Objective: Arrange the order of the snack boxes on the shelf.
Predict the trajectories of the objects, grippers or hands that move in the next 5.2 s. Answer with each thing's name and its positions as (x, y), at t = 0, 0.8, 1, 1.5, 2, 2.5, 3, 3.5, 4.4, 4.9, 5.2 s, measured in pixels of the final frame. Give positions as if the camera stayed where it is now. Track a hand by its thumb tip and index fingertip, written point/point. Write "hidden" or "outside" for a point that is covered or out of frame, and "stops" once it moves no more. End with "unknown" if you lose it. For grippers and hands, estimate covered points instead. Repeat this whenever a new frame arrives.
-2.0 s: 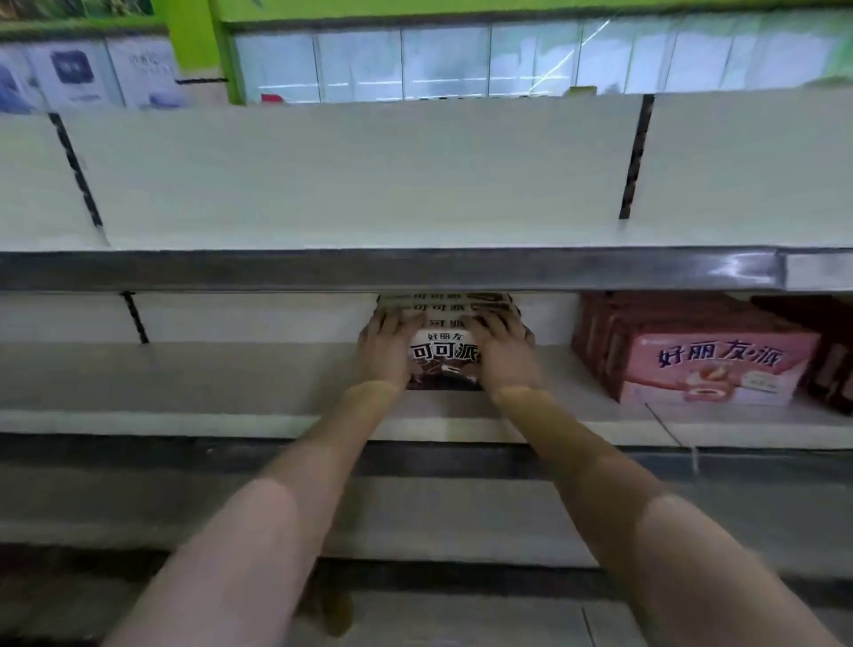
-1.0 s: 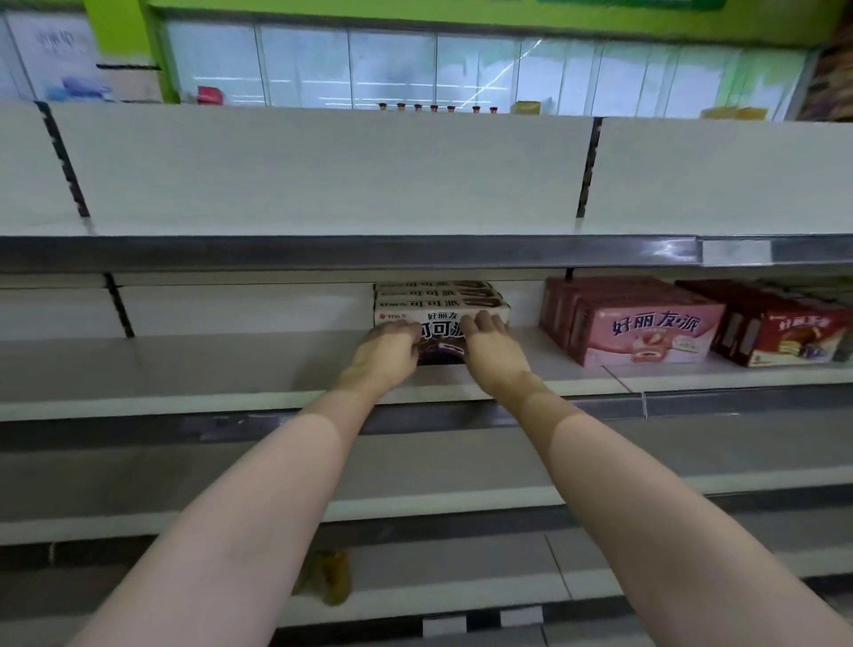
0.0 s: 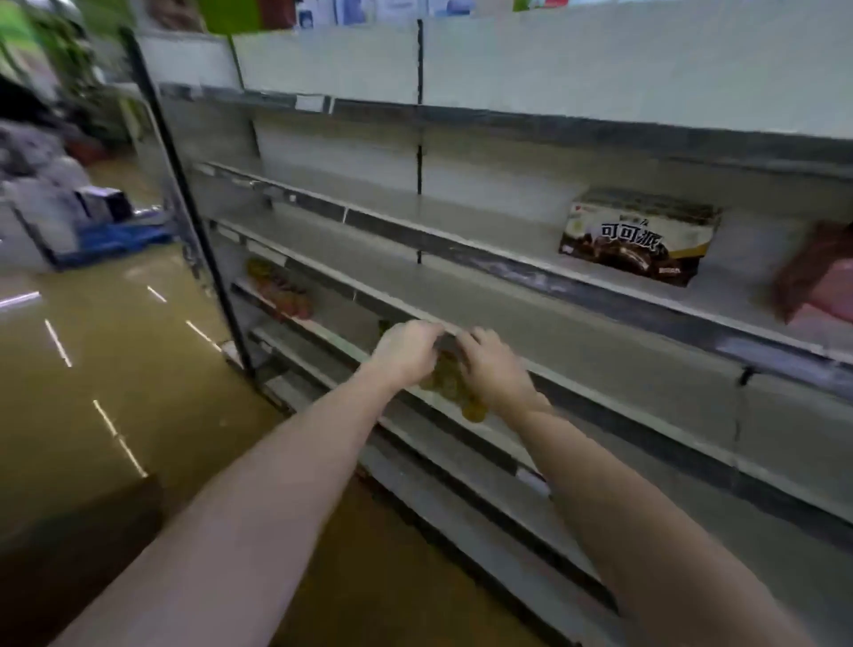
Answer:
row of pink strawberry pie boxes: (820, 287) (820, 287) (820, 287) (820, 287) (820, 287) (820, 287) (820, 287) outside outside outside outside
left hand: (433, 344)/(440, 344) (530, 263)/(538, 259) (576, 254)/(592, 235) (614, 240)/(610, 183) (606, 230)/(611, 196) (607, 231)/(609, 194) (771, 216)/(776, 211) outside outside outside outside
right hand: (459, 358)/(458, 344) (605, 272)/(610, 268) (651, 258)/(658, 252) (663, 241)/(726, 208) (654, 237)/(698, 209) (653, 240)/(695, 212) (816, 231)/(828, 226) outside outside outside outside

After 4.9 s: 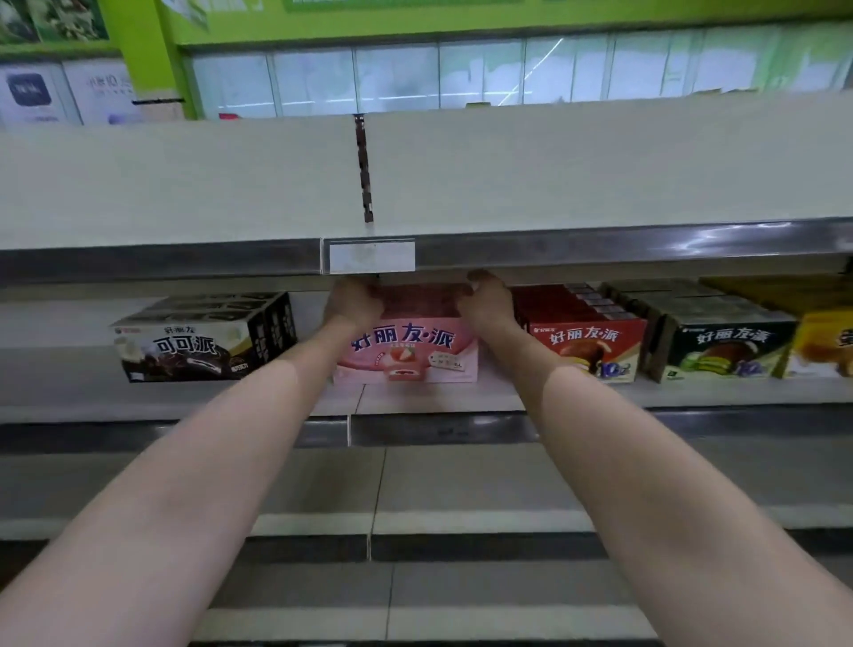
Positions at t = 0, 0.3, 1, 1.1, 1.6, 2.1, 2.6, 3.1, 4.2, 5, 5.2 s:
row of pink strawberry pie boxes: (409, 339) (390, 337) stops
row of small red chocolate pie boxes: (586, 337) (586, 337) (558, 340) (557, 340) (552, 343) stops
row of dark green matcha pie boxes: (709, 335) (709, 335) (709, 335) (709, 335) (709, 335) (709, 335) (695, 337) (688, 335) stops
left hand: (376, 297)/(381, 299) (475, 298)/(478, 300) (563, 301)/(548, 293) (566, 308)/(551, 299) (560, 315)/(556, 299) (617, 296)/(614, 288) (725, 349)/(678, 284) (712, 350)/(665, 314) (691, 351)/(652, 296) outside/(831, 280) outside/(818, 288)
right hand: (463, 292)/(468, 279) (551, 290)/(549, 301) (584, 285)/(589, 307) (581, 297)/(594, 310) (578, 305)/(574, 308) (653, 280)/(649, 282) (730, 343)/(735, 297) (714, 352)/(719, 284) (710, 351)/(710, 300) outside outside

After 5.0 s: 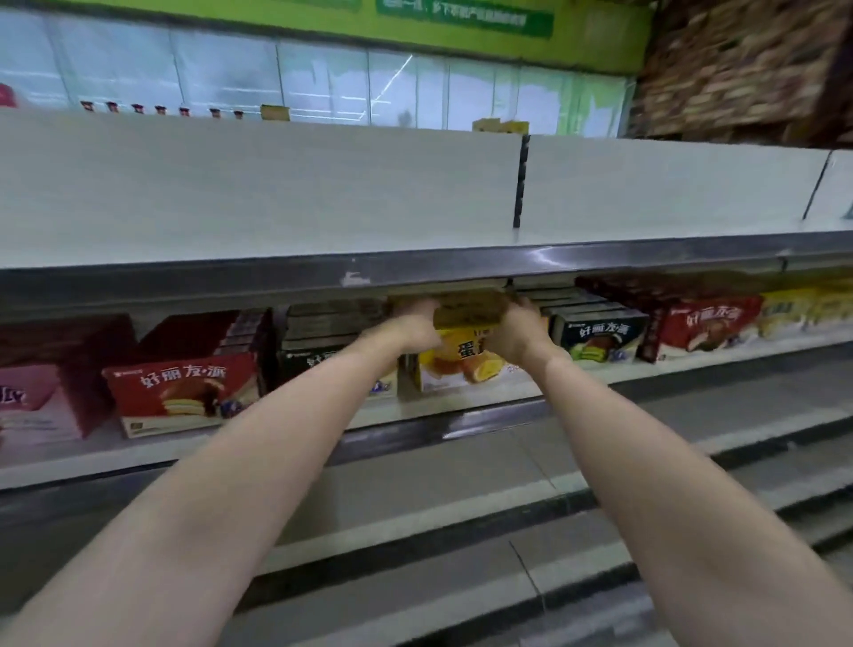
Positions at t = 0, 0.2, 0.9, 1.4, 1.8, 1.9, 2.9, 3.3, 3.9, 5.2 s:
left hand: (449, 346)/(438, 303) (468, 357)/(441, 309) (465, 349)/(433, 333) (467, 354)/(432, 310) (467, 354)/(450, 309) (477, 344)/(477, 305) (612, 340)/(569, 298) (595, 339)/(560, 303) (599, 339)/(573, 312) (715, 334)/(661, 289)
right hand: (486, 344)/(495, 311) (496, 347)/(506, 295) (502, 347)/(506, 316) (498, 344)/(501, 306) (500, 347)/(501, 310) (509, 340)/(503, 302) (603, 348)/(584, 302) (604, 346)/(581, 311) (599, 344)/(593, 308) (753, 322)/(726, 298)

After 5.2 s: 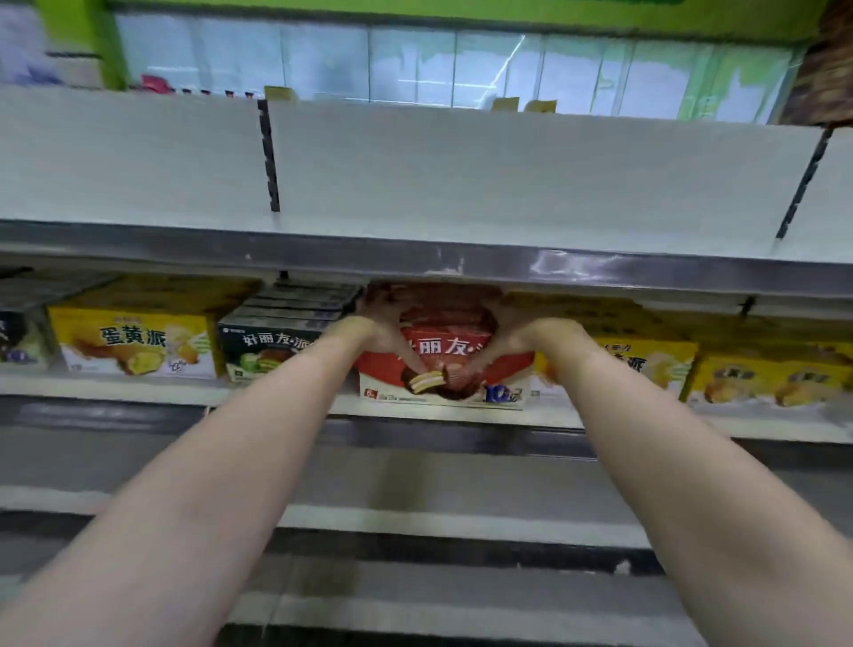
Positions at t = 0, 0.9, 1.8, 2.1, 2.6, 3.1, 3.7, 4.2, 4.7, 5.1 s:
row of large red chocolate pie boxes: (445, 354) (445, 353) (442, 355) (437, 357) (437, 356) (436, 359) (435, 354) (422, 351) stops
row of large yellow custard pie boxes: (620, 354) (620, 354) (620, 354) (620, 354) (620, 354) (620, 354) (620, 354) (620, 354) (595, 359) (587, 357)
left hand: (428, 374)/(414, 303) (444, 360)/(415, 307) (428, 313)/(414, 303) (420, 310)/(407, 305) (417, 306)/(406, 306) (439, 330)/(426, 311) (404, 387)/(423, 307) (462, 347)/(472, 310) (587, 363)/(576, 312) (617, 369)/(563, 315)
right hand: (479, 368)/(501, 329) (467, 336)/(492, 333) (450, 309)/(474, 303) (450, 309)/(474, 306) (451, 305)/(476, 303) (451, 308)/(459, 312) (446, 391)/(454, 317) (488, 355)/(491, 310) (608, 369)/(621, 309) (658, 342)/(663, 315)

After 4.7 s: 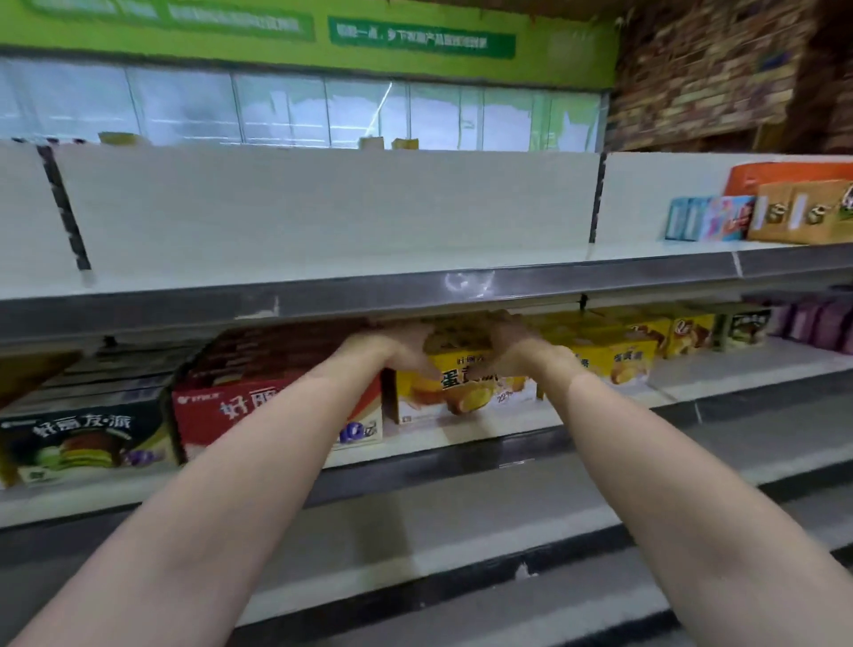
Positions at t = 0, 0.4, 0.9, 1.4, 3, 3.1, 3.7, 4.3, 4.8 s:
row of large yellow custard pie boxes: (462, 374) (463, 371) (447, 374) (453, 371) (385, 375) stops
left hand: (442, 381)/(431, 332) (469, 381)/(423, 337) (468, 380)/(419, 349) (467, 383)/(434, 331) unknown
right hand: (463, 383)/(470, 324) (502, 349)/(507, 323) (502, 378)/(485, 337) (545, 364)/(533, 317) (625, 367)/(584, 327) (607, 341)/(580, 325) (589, 320)/(574, 319) (695, 336)/(670, 307) (683, 350)/(660, 312)

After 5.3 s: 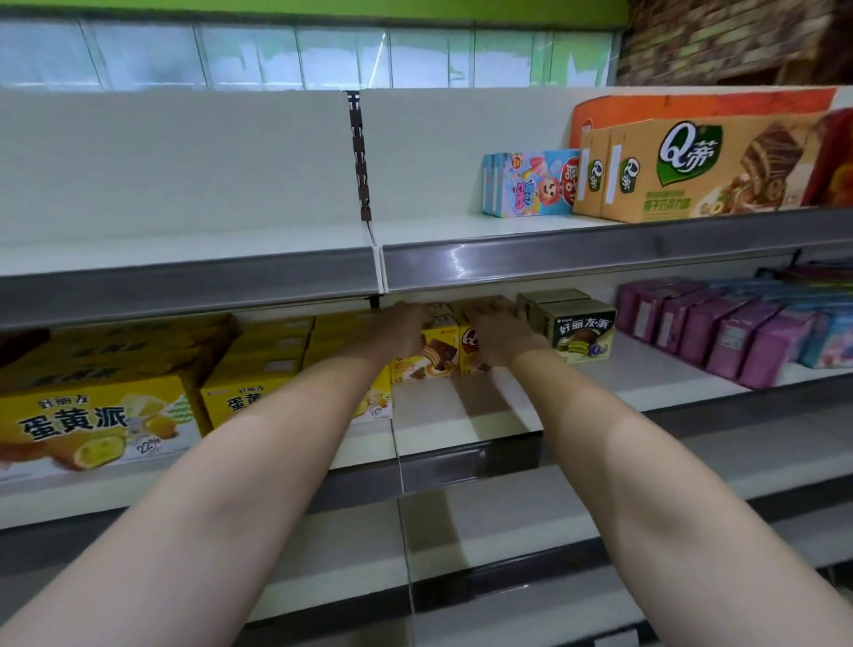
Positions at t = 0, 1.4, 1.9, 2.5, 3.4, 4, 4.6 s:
row of small yellow custard pie boxes: (251, 378) (251, 378) (251, 378) (251, 378) (251, 378) (264, 397) (270, 385)
right hand: (470, 362)/(464, 306) (582, 349)/(565, 314) (574, 349)/(565, 311) (494, 343)/(478, 309) (490, 337)/(466, 320) (359, 355)/(349, 321) (325, 399)/(306, 352)

